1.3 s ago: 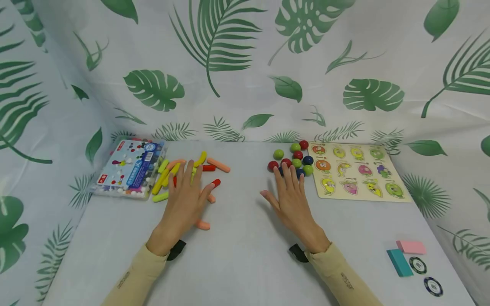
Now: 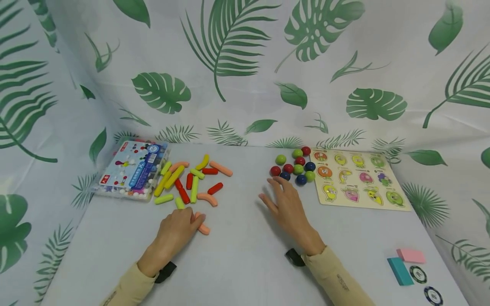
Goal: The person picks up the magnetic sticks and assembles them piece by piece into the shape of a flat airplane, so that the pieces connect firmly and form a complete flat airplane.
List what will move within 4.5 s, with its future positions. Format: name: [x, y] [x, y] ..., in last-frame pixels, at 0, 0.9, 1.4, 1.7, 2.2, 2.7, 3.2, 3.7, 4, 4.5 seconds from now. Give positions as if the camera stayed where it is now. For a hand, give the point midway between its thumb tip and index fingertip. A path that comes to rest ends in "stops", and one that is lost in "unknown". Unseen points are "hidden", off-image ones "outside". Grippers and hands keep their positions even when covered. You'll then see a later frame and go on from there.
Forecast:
curved peach magnetic stick: [208, 197] [208, 197] [208, 198] [217, 199] [213, 206] stops
left hand: [206, 222] [209, 215] [209, 214] [210, 215] [212, 215] stops
right hand: [271, 188] [232, 197] [221, 201] [230, 201] [229, 205] [227, 205] [224, 207] [240, 183] [236, 180] [225, 189]

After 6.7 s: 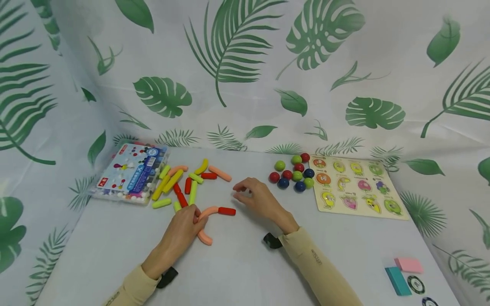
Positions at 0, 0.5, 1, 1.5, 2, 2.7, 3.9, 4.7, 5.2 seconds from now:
short red magnetic stick: [209, 176] [208, 176] [209, 176] [212, 178] [238, 191] [237, 228] [223, 242] stops
left hand: [213, 218] [212, 218] [211, 218] [211, 219] [216, 227] [216, 238] [218, 239] [218, 240] [218, 235]
right hand: [242, 193] [221, 173] [217, 177] [221, 180] [247, 194] [246, 229] [232, 243] [254, 215] [305, 184]

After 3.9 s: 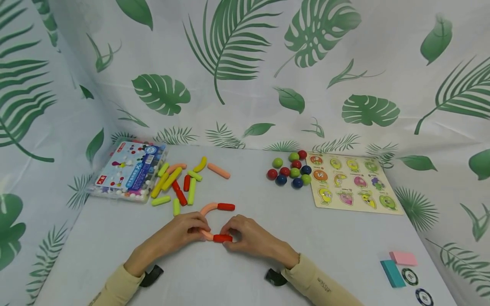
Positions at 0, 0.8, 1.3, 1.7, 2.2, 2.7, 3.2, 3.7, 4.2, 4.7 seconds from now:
dark blue magnetic ball: [297, 183] [297, 183] [297, 183] [297, 183] [295, 183] [287, 187] [255, 206] [240, 211] stops
left hand: [217, 235] [217, 236] [218, 231] [227, 207] [231, 207] [230, 208] stops
right hand: [231, 239] [253, 211] [303, 181] [305, 180] [303, 183] [295, 188] [263, 207] [248, 212] [247, 212] [280, 191]

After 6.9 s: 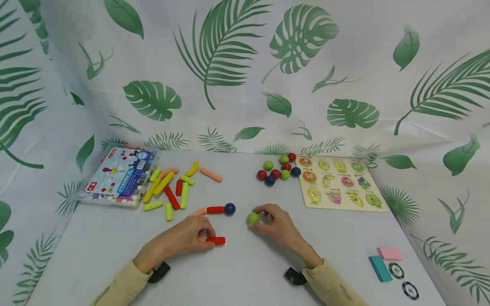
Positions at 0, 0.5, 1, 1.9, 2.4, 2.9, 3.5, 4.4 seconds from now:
lime green magnetic ball: [253, 218] [232, 238] [229, 243] [228, 247] stops
short lime magnetic stick: [168, 212] [168, 212] [168, 212] [168, 212] [168, 212] [171, 208] [173, 207] [229, 204]
left hand: [223, 242] [223, 241] [222, 244] [220, 246] [207, 228] [179, 214] [180, 213] [234, 209]
right hand: [260, 218] [239, 238] [236, 243] [234, 247] [234, 247] [235, 246] [241, 242] [258, 230]

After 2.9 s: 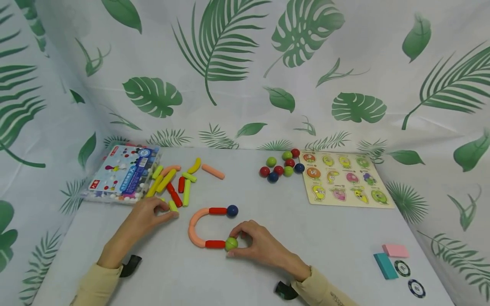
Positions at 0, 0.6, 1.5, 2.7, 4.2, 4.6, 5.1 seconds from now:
short lime magnetic stick: [173, 207] [174, 205] [231, 203] [260, 214] [245, 200] [241, 201] [239, 198]
left hand: [182, 212] [182, 211] [236, 207] [242, 210] [230, 214] stops
right hand: [237, 244] [244, 240] [261, 228] [274, 223] [254, 202] [250, 200] [250, 193]

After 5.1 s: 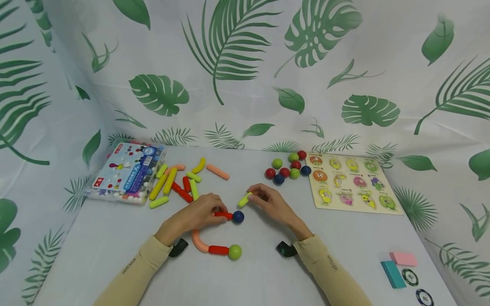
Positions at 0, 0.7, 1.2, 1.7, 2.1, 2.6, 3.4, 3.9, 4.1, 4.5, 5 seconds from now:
dark blue magnetic ball: [279, 178] [279, 178] [279, 178] [279, 178] [279, 178] [252, 186] [239, 192] stops
left hand: [235, 216] [236, 217] [236, 217] [235, 220] [235, 220] [235, 220] [235, 220] [240, 215] [244, 207] [243, 208] [248, 209]
right hand: [256, 195] [251, 197] [249, 198] [284, 180] [286, 179] [260, 188] [248, 192] stops

